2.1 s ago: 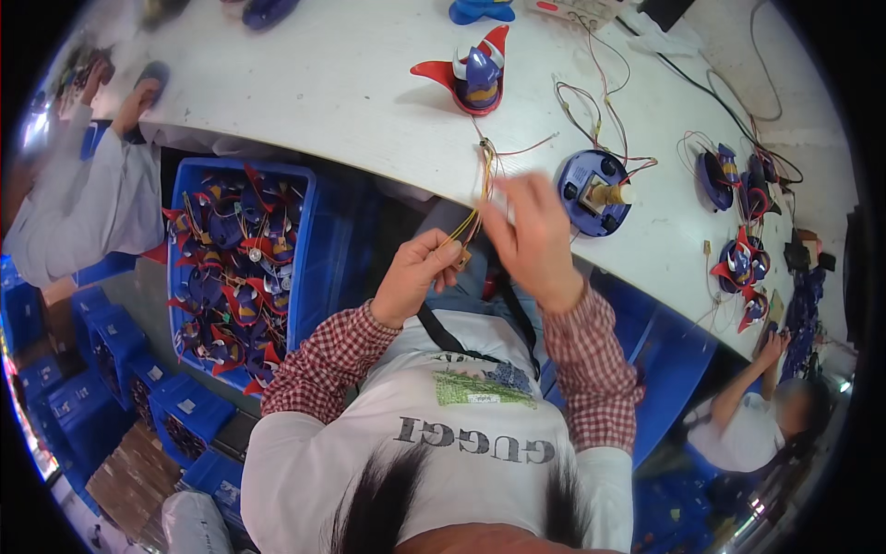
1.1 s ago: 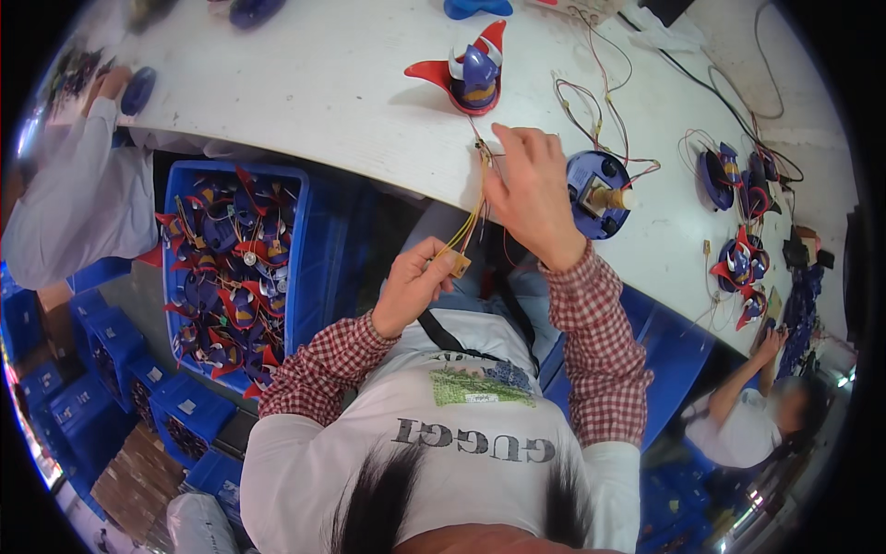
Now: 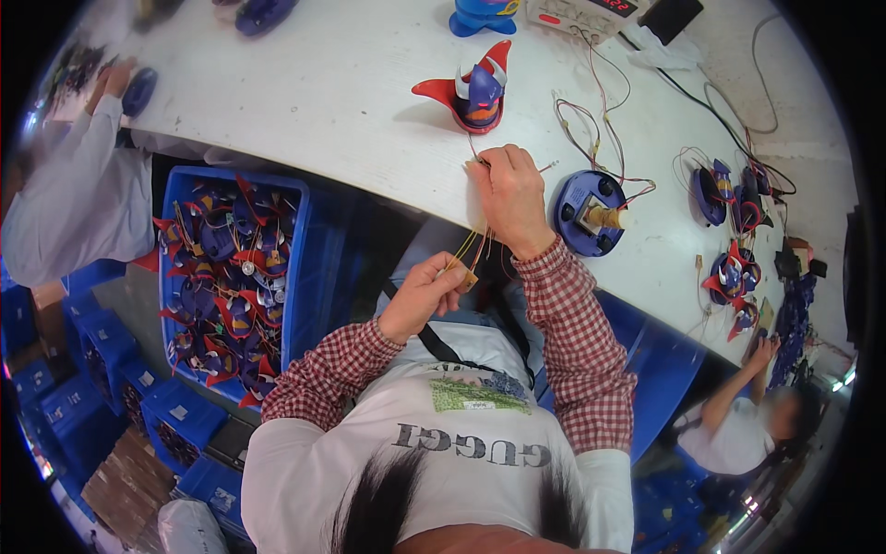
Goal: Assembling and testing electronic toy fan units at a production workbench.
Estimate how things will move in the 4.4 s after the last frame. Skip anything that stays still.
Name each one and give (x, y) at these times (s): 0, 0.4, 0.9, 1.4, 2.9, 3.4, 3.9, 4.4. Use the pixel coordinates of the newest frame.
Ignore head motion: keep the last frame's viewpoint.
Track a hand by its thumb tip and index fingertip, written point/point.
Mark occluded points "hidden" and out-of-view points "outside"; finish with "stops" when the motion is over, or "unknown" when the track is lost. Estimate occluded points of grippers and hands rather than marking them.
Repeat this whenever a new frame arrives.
wire harness with small circuit boards and speaker: (478, 241) (486, 234) (494, 236) (496, 230) (500, 223) (498, 224) (502, 221) (487, 217)
left hand: (462, 270)/(464, 279) (463, 268)/(466, 278) (451, 271)/(458, 274) (448, 281)/(452, 274) (477, 269)/(475, 275) (477, 269)/(477, 276) (483, 271)/(480, 269) (550, 248)/(554, 193)
right hand: (476, 166)/(483, 160) (488, 170)/(504, 146) (483, 283)/(488, 265) (483, 284)/(490, 270) (492, 289)/(494, 281) (493, 288)/(493, 281) (500, 288)/(505, 277) (595, 237)/(625, 212)

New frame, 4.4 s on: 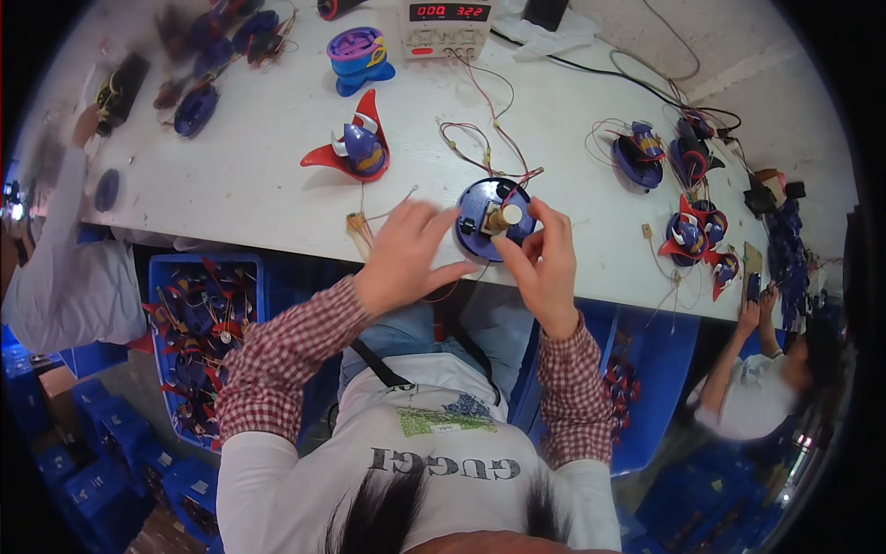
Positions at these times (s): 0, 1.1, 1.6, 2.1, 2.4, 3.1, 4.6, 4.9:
purple horned toy head with red cape: (359, 145) (359, 145) (371, 138) (397, 143) (476, 187) (211, 347) hidden hidden
round purple toy base: (493, 219) (493, 219) (493, 219) (493, 219) (493, 219) (252, 340) hidden hidden
wire harness with small circuit boards and speaker: (363, 235) (363, 235) (375, 268) (448, 242) (473, 254) (246, 399) hidden hidden
wired power test plug with white knob: (503, 217) (573, 202) stops
purple horned toy head with red cape: (645, 141) (645, 141) (645, 141) (645, 141) (645, 141) hidden (636, 158) (627, 95)
round purple toy base: (634, 163) (634, 163) (634, 163) (634, 163) (634, 163) hidden (615, 176) (631, 170)
left hand: (466, 264)/(453, 212) (370, 226)/(347, 196) (394, 167)/(363, 130) (414, 170)/(417, 143) (489, 227)/(477, 203) (269, 348)/(245, 304) (619, 159)/(647, 145) (616, 116)/(632, 89)
right hand: (504, 241)/(530, 208) (585, 206)/(603, 189) (358, 232)/(363, 214) (481, 195)/(479, 194) (518, 182)/(521, 172) (362, 259)/(352, 244) (636, 184)/(644, 185) (653, 195)/(656, 186)

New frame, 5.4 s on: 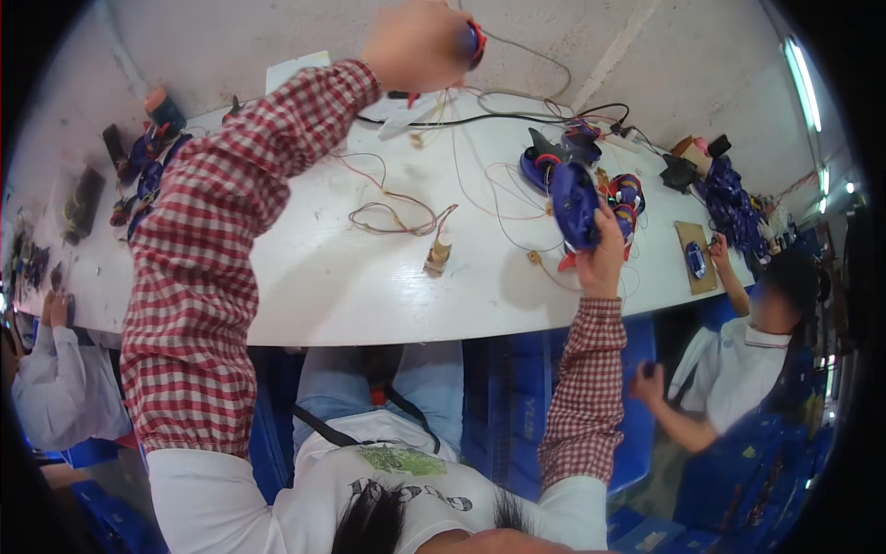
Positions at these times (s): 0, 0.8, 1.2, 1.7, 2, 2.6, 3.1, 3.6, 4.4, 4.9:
wired power test plug with white knob: (438, 258) (438, 258) (438, 258) (447, 250) (390, 288) (387, 299) stops
purple horned toy head with red cape: (464, 46) (254, 233) (269, 230) (267, 238) stops
round purple toy base: (574, 205) (385, 309) (388, 292) stops
wire harness with small circuit boards and speaker: (438, 122) (266, 248) (223, 292) (223, 292) (223, 292) (223, 292) (221, 298) (238, 302) (262, 315) (262, 315)
left hand: (452, 75)/(462, 28) (249, 245)/(270, 229) (278, 241)/(291, 232) (357, 276)/(355, 254) (366, 279)/(363, 268) (369, 276)/(368, 262) (199, 324)/(194, 310) (223, 344)/(231, 339) (257, 353)/(273, 355) (259, 361)/(265, 354)
right hand: (597, 215)/(595, 199) (426, 301)/(418, 280) (421, 289)/(423, 269) (444, 246)/(458, 230) (396, 292)/(402, 274) (389, 302)/(390, 294) (407, 339)/(406, 322) (281, 380)/(274, 362) (287, 350)/(280, 337) (291, 344)/(283, 337)

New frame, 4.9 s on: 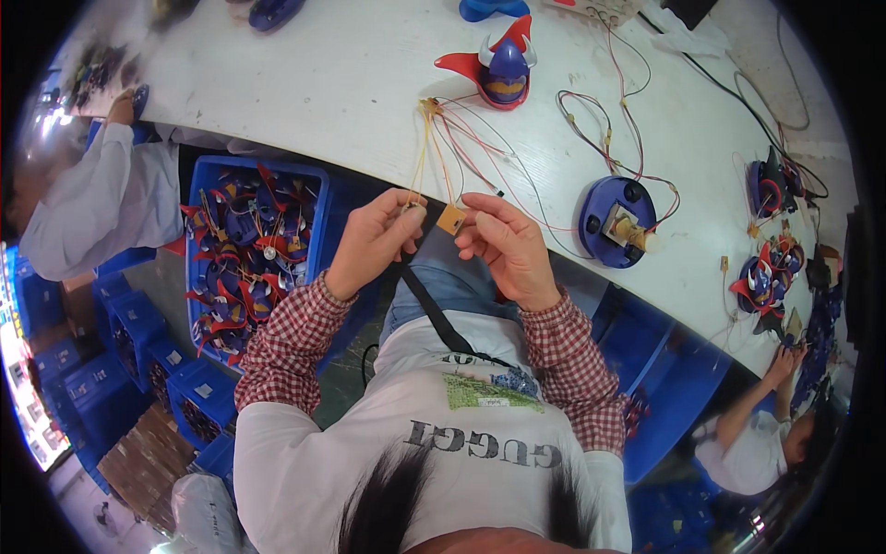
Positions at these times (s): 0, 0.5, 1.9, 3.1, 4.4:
wire harness with small circuit boards and speaker: (436, 157) (447, 163) (444, 166) (453, 159) (457, 155)
left hand: (417, 216)/(424, 208) (436, 232)/(440, 215) (436, 116)/(446, 107) (447, 229)/(451, 221) (475, 212)/(474, 225)
right hand: (480, 216)/(464, 199) (469, 233)/(469, 213) (473, 230)/(469, 224) (498, 208)/(494, 201) (493, 228)/(495, 215)

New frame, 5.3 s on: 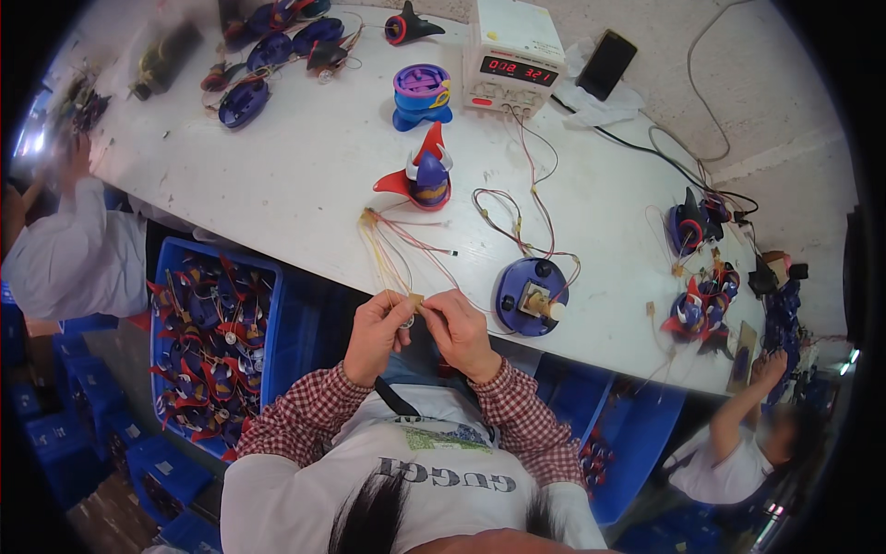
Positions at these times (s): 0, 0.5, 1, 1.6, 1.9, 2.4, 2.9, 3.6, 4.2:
wired power test plug with white knob: (541, 303) (541, 303) (541, 303) (540, 302) (558, 306) (610, 279) (603, 277) stops
purple horned toy head with red cape: (426, 176) (426, 176) (426, 176) (426, 176) (426, 176) (426, 176) (440, 168) (443, 153) (532, 274)
wire harness with small circuit boards and speaker: (389, 255) (387, 255) (379, 235) (383, 254) (383, 254) (383, 254) (383, 254) (404, 252) (501, 326)
left hand: (412, 303)/(412, 313) (410, 301)/(412, 310) (377, 255)/(368, 238) (524, 323)/(539, 254) (529, 319)/(537, 252) (418, 220)/(383, 174) (441, 195)/(431, 160) (453, 174)/(451, 165) (513, 303)/(526, 242)
right hand: (427, 315)/(425, 305) (428, 314)/(424, 303) (486, 353)/(496, 334) (526, 305)/(540, 290) (555, 309)/(562, 298) (616, 280)/(617, 278) (401, 266)/(404, 237) (411, 213)/(408, 189) (569, 280)/(579, 264)

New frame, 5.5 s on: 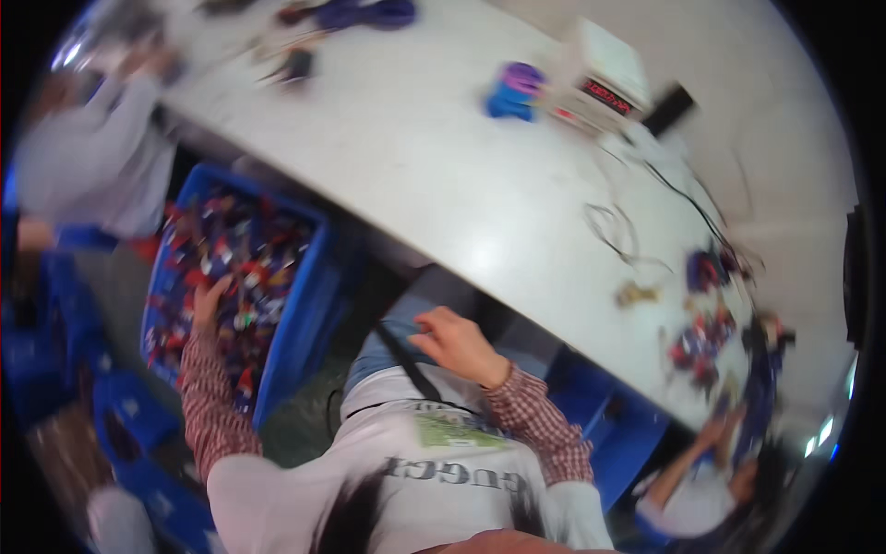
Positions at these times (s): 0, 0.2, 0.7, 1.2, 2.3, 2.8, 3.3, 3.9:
purple horned toy head with red cape: (706, 267) (706, 267) (706, 267) (706, 267) (713, 200) (771, 122) (503, 132) (470, 124)
round purple toy base: (698, 274) (698, 274) (698, 274) (698, 274) (711, 252) (761, 264) (595, 289) (569, 279)
left hand: (225, 280)/(226, 273) (230, 288)/(226, 276) (449, 226)/(459, 207) (696, 258)/(693, 251) (716, 215)/(716, 186) (763, 125)/(760, 75) (491, 154)/(505, 114) (461, 141)/(460, 117)
right hand: (423, 337)/(424, 319) (451, 339)/(454, 320) (561, 349)/(570, 331) (733, 302)/(730, 300) (718, 247)/(719, 244) (776, 260)/(770, 250) (623, 289)/(618, 280) (594, 300)/(598, 291)

